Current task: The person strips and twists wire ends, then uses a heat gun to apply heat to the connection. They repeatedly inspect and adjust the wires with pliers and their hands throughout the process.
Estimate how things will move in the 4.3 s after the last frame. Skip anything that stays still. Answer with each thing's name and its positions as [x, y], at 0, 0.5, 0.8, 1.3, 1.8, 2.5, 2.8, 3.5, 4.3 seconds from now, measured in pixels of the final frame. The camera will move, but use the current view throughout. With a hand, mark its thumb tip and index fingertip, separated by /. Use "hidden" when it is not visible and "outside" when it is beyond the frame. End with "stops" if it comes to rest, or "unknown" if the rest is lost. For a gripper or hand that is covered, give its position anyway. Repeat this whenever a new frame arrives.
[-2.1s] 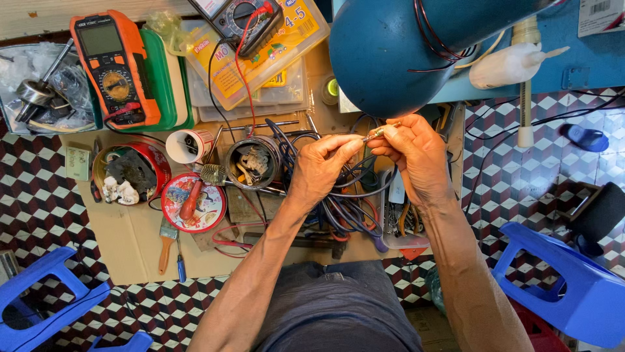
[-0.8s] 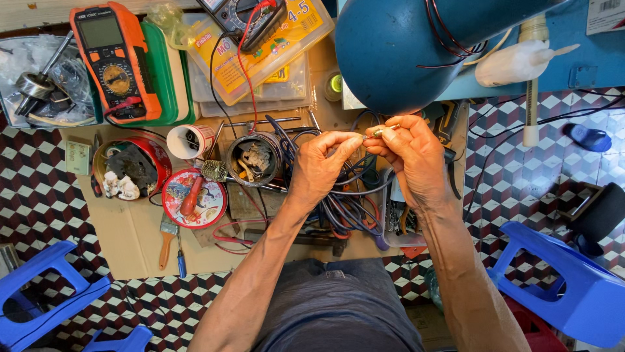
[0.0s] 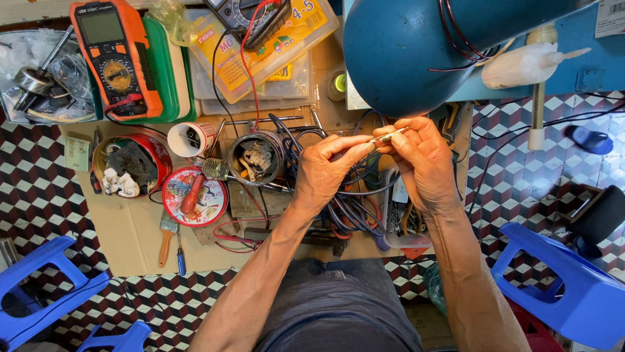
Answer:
metal audio jack plug: [390, 135] [387, 128] [374, 124] [354, 115] [324, 105] [375, 121] [397, 111] [390, 113] [391, 106]
dark coiled audio cable: [353, 200] [353, 199] [356, 196] [360, 193] [356, 187] [374, 194] [373, 196] [320, 170] [316, 168]
short white wire: hidden hidden hidden hidden hidden hidden [416, 247] [462, 149] [465, 146]
left hand: [367, 150]/[368, 139] [365, 140]/[369, 139] [358, 132]/[360, 139] [335, 134]/[336, 137] [310, 132]/[312, 131] [351, 147]/[351, 142] [377, 130]/[376, 123] [384, 112]/[382, 108] [387, 109]/[385, 108]
right hand: [402, 136]/[398, 123] [396, 127]/[392, 115] [388, 116]/[383, 111] [531, 183]/[521, 177] [406, 218]/[404, 210] [388, 191]/[388, 190] [432, 241]/[426, 237] [417, 122]/[415, 115] [421, 115]/[412, 105]

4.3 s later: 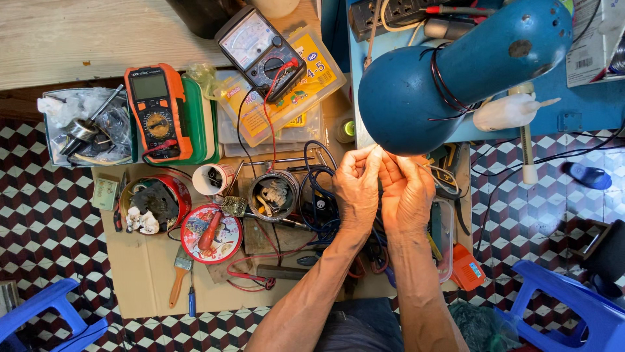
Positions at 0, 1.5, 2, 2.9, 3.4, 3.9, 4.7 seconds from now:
metal audio jack plug: [381, 149] [372, 145] [369, 143] stops
dark coiled audio cable: [320, 200] [364, 216] stops
short white wire: [444, 180] [442, 163] [445, 160] [445, 158] [444, 160] [436, 162] [427, 164]
left hand: [377, 151]/[377, 150] [361, 152]/[363, 154] [360, 150]/[361, 155] [361, 150]/[361, 154] [364, 148]/[365, 149] stops
right hand: [406, 155]/[398, 148] [389, 148]/[396, 148] [390, 146]/[395, 144] [390, 144]/[395, 144] [393, 146]/[399, 144] stops

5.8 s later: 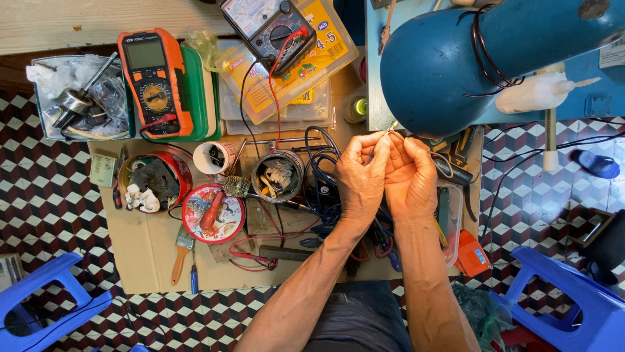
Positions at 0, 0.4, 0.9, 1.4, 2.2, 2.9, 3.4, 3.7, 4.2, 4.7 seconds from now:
metal audio jack plug: [392, 127] [391, 130] [367, 129] [351, 120] [339, 117] [368, 85] [342, 89] [365, 90] [358, 88] [364, 94]
dark coiled audio cable: [330, 196] [380, 205] [380, 201] [379, 198] [374, 191] [371, 167] [359, 152] [372, 154] [373, 154] [378, 160]
orange soldering gun: [471, 255] [471, 255] [471, 255] [471, 255] [494, 246] outside outside outside outside outside
short white wire: [442, 165] [445, 195] [448, 217] [455, 215] [455, 215] hidden hidden hidden hidden hidden
left hand: [386, 141]/[385, 135] [380, 140]/[380, 136] [359, 149]/[359, 140] [341, 151]/[341, 139] [330, 152]/[329, 138] [356, 119]/[355, 106] [334, 121]/[332, 111] [354, 122]/[353, 110] [350, 117]/[348, 107] [358, 118]/[356, 107]
right hand: [411, 144]/[409, 141] [418, 161]/[417, 157] [437, 247]/[437, 246] [509, 253]/[500, 250] [463, 250]/[461, 247] outside outside outside outside outside

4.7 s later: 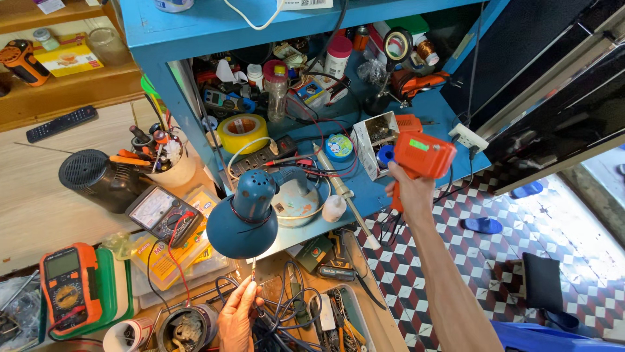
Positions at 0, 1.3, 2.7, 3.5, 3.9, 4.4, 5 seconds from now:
metal audio jack plug: [254, 268] [246, 267] [252, 255] [259, 252] [257, 254] stops
dark coiled audio cable: [281, 315] [258, 338] [264, 337] [268, 340] [268, 343] [264, 335] [267, 338]
orange soldering gun: [422, 156] [356, 316] [306, 303] [288, 295] [286, 293] [292, 291] [285, 284]
left hand: [252, 288]/[252, 279] [243, 289]/[249, 278] [251, 275]/[259, 269] [258, 271]/[263, 269] [254, 272]/[262, 270] stops
right hand: [392, 164]/[394, 165] [361, 331]/[344, 330] [300, 319]/[307, 312] [290, 312]/[297, 300] [289, 308]/[295, 300] [289, 309]/[295, 305] [286, 302]/[291, 297]

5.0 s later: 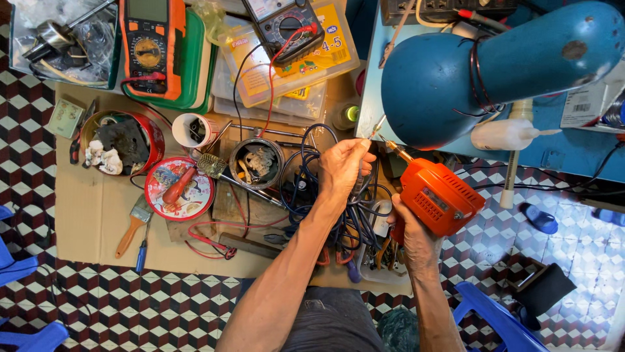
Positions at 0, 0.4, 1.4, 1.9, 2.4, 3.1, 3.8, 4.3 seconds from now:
metal audio jack plug: [376, 127] [378, 126] [381, 125] [379, 125] [380, 125] [381, 135] [405, 183] [409, 192]
dark coiled audio cable: [347, 215] [348, 213] [340, 216] [341, 218] [343, 219] [347, 218] [334, 196] [333, 198]
orange soldering gun: [438, 198] [438, 194] [440, 191] [440, 191] [445, 190] [455, 227] [457, 222] [459, 218]
left hand: [366, 142]/[368, 146] [365, 143]/[369, 145] [366, 143]/[368, 147] [366, 144]/[368, 147] [366, 143]/[368, 147] [368, 153]/[369, 156] [391, 202]/[386, 199] [395, 210]/[390, 205]
right hand: [397, 201]/[400, 198] [397, 198]/[400, 190] [397, 196]/[402, 188] [397, 195]/[399, 188] [403, 197]/[403, 189] [417, 221]/[409, 212] [418, 211]/[424, 193] [415, 208]/[418, 191]

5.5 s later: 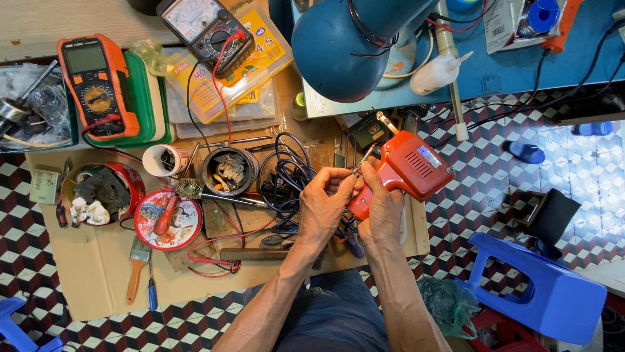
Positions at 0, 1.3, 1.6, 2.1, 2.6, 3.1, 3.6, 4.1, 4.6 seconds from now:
metal audio jack plug: [364, 158] [363, 157] [360, 155] [356, 150] [325, 114] stops
dark coiled audio cable: [288, 184] [286, 184] [286, 183] [285, 183] [328, 193] [325, 191] [318, 190] stops
orange soldering gun: [411, 167] [403, 168] [401, 168] [404, 172] [418, 190] [400, 168] [387, 159] [384, 152] [385, 150]
left hand: [352, 177]/[350, 174] [348, 175]/[350, 170] [348, 175]/[350, 170] [346, 170]/[344, 161] [324, 131]/[321, 113] [322, 126]/[320, 115] stops
right hand: [364, 170]/[370, 161] [359, 173]/[365, 165] [359, 174]/[364, 164] [360, 174]/[365, 166] [371, 198]/[375, 189] [359, 183]/[357, 179] [351, 173]/[353, 171] [349, 167]/[350, 168] [349, 166]/[351, 166]

